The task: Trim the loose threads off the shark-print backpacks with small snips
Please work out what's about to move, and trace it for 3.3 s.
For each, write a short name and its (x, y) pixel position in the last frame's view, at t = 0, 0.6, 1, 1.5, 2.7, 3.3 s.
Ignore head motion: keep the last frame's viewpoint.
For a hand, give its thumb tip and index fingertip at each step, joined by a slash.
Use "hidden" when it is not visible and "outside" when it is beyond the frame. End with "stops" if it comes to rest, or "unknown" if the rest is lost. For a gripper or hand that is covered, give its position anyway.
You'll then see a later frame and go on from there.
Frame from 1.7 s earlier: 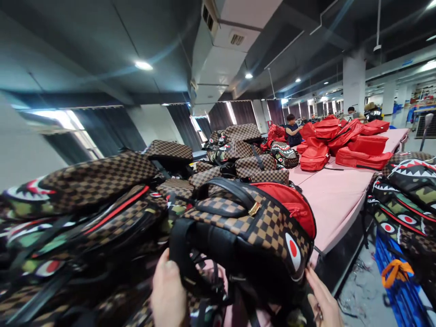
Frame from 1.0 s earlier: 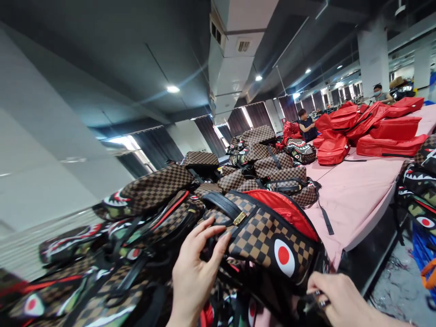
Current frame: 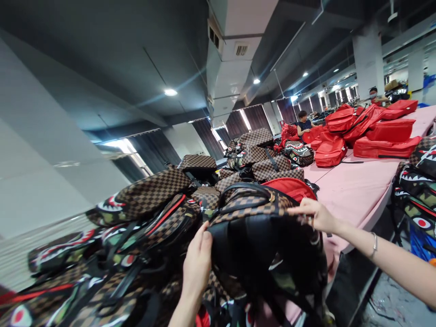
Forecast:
checkered shark-print backpack: (267, 245) (294, 253) (290, 266) (290, 267) (295, 279) (306, 291)
small thread snips with red ribbon: (287, 257) (294, 233) (296, 241) (302, 246) hidden (291, 220)
left hand: (210, 232)/(212, 222) (303, 272)/(293, 248) (225, 259)/(234, 253) (258, 242)/(258, 235) (255, 251)/(259, 254) (272, 326)/(293, 310)
right hand: (297, 216)/(290, 210) (284, 223)/(279, 217) (287, 224)/(286, 228) (293, 228)/(291, 234) (274, 241)/(273, 246) (284, 231)/(274, 214)

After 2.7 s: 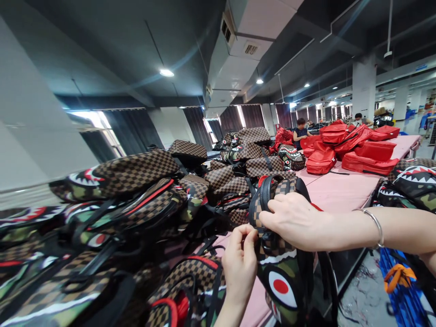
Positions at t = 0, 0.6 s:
checkered shark-print backpack: (287, 256) (297, 264)
left hand: (253, 231)/(255, 236) (264, 294)/(281, 286)
right hand: (273, 223)/(272, 227) (284, 214)/(276, 199)

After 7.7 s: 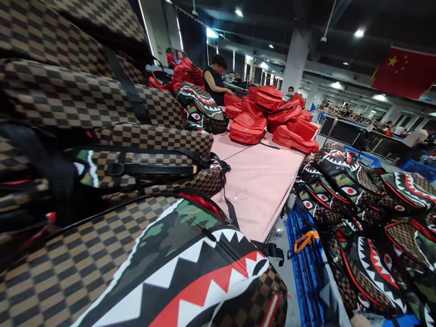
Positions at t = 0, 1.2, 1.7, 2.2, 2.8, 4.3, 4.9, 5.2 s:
checkered shark-print backpack: (163, 272) (163, 272) (163, 272) (163, 272) outside outside outside outside
small thread snips with red ribbon: hidden hidden hidden outside (306, 298) (337, 269) (325, 316) (312, 318)

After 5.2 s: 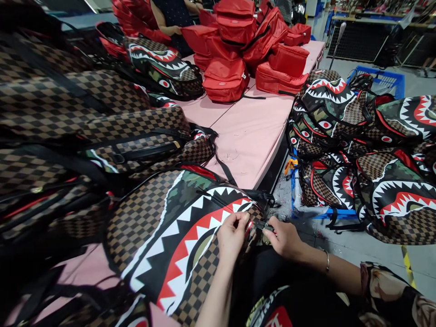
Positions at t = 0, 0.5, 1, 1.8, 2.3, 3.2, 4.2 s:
checkered shark-print backpack: (181, 238) (180, 236) (180, 236) (181, 236) (184, 242) (182, 248) (183, 244)
small thread snips with red ribbon: (266, 227) (262, 226) (273, 230) (259, 222) (266, 239) (247, 244) (260, 212)
left hand: (248, 215)/(247, 218) (252, 215)/(251, 218) (253, 215)/(254, 218) (254, 213)/(251, 219) (239, 228)/(236, 243) (231, 242)/(235, 254) (258, 274)/(263, 267)
right hand: (266, 231)/(268, 230) (264, 230)/(266, 231) (271, 233)/(273, 232) (261, 228)/(261, 226) (270, 236)/(267, 248) (250, 243)/(249, 256) (262, 214)/(257, 215)

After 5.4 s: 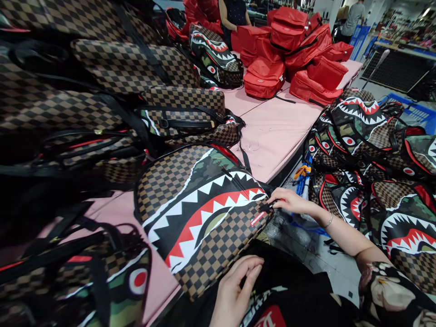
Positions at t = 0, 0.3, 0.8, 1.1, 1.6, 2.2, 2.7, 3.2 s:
checkered shark-print backpack: (201, 216) (201, 215) (201, 216) (200, 217) (199, 219) (197, 222) (197, 233) (206, 234)
small thread snips with red ribbon: (270, 203) (275, 202) (274, 202) (271, 203) (260, 213) (259, 216) (262, 201) hidden
left hand: (259, 270)/(263, 266) (259, 268)/(263, 264) (260, 267)/(264, 263) (259, 267)/(263, 263) (257, 269)/(262, 265) (251, 265)/(253, 251) (222, 281)/(231, 256) (207, 190)/(210, 191)
right hand: (272, 206)/(268, 206) (276, 201)/(273, 202) (274, 203)/(272, 203) (272, 206)/(269, 206) (262, 213)/(259, 214) (260, 212)/(258, 214) (260, 202)/(258, 199) (239, 177)/(235, 177)

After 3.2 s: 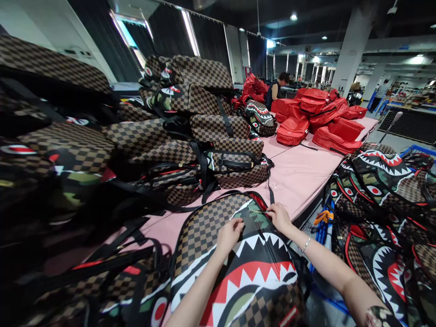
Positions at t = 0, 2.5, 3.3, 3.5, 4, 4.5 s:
checkered shark-print backpack: (235, 268) (261, 247) (249, 254) stops
small thread snips with red ribbon: hidden hidden (252, 294) (238, 305) outside outside
left hand: (245, 221)/(246, 222) outside outside outside outside/(209, 325) outside
right hand: (270, 212)/(267, 212) (251, 326)/outside (237, 303)/(233, 314) (222, 317)/(227, 323) outside outside

